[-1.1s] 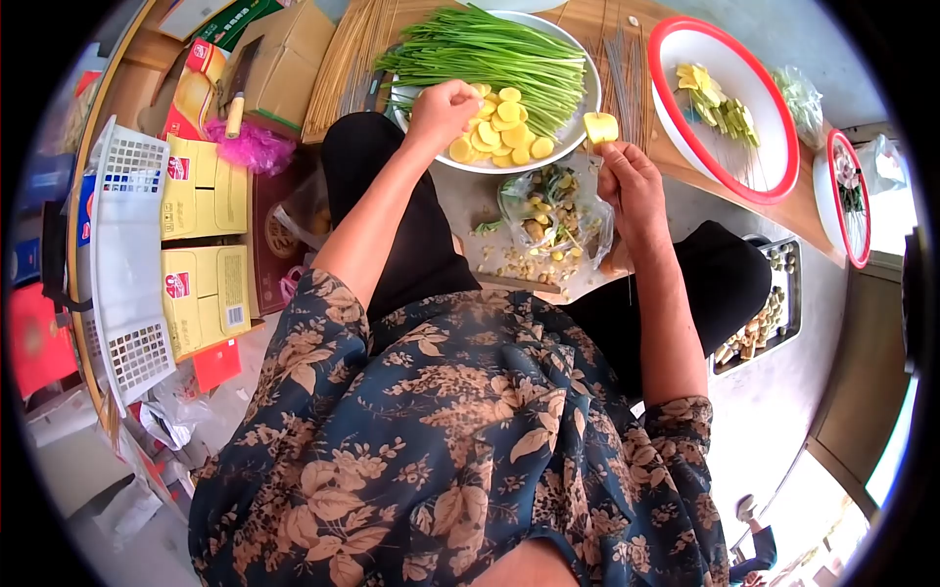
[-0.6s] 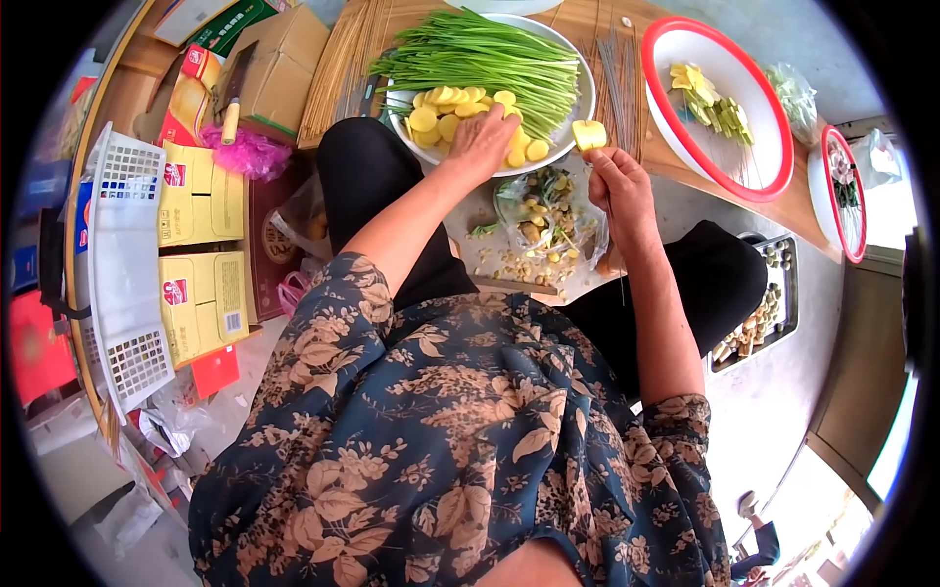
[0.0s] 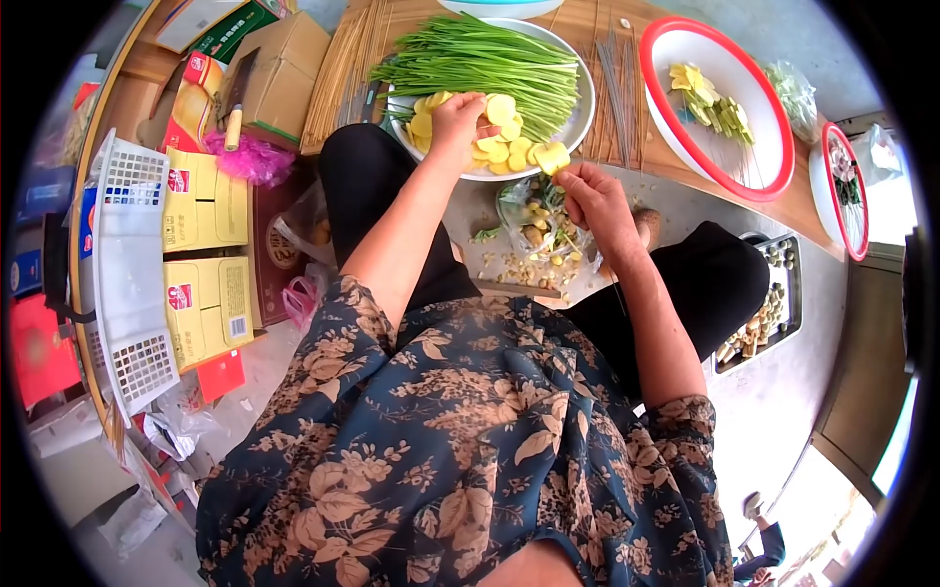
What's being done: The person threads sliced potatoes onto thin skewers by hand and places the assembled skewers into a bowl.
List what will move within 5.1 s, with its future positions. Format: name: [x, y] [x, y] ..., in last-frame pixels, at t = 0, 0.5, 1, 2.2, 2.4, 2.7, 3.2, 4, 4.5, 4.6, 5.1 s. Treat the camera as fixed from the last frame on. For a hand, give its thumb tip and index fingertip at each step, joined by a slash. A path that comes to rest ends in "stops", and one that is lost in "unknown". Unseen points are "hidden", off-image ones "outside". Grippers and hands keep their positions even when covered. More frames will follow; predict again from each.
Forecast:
left hand: [483, 99]/[487, 101] [497, 130]/[497, 124] [497, 128]/[500, 123] [498, 114]/[500, 108] [499, 113]/[502, 105] [502, 113]/[505, 104] [507, 117]/[512, 106] [513, 119]/[516, 121] stops

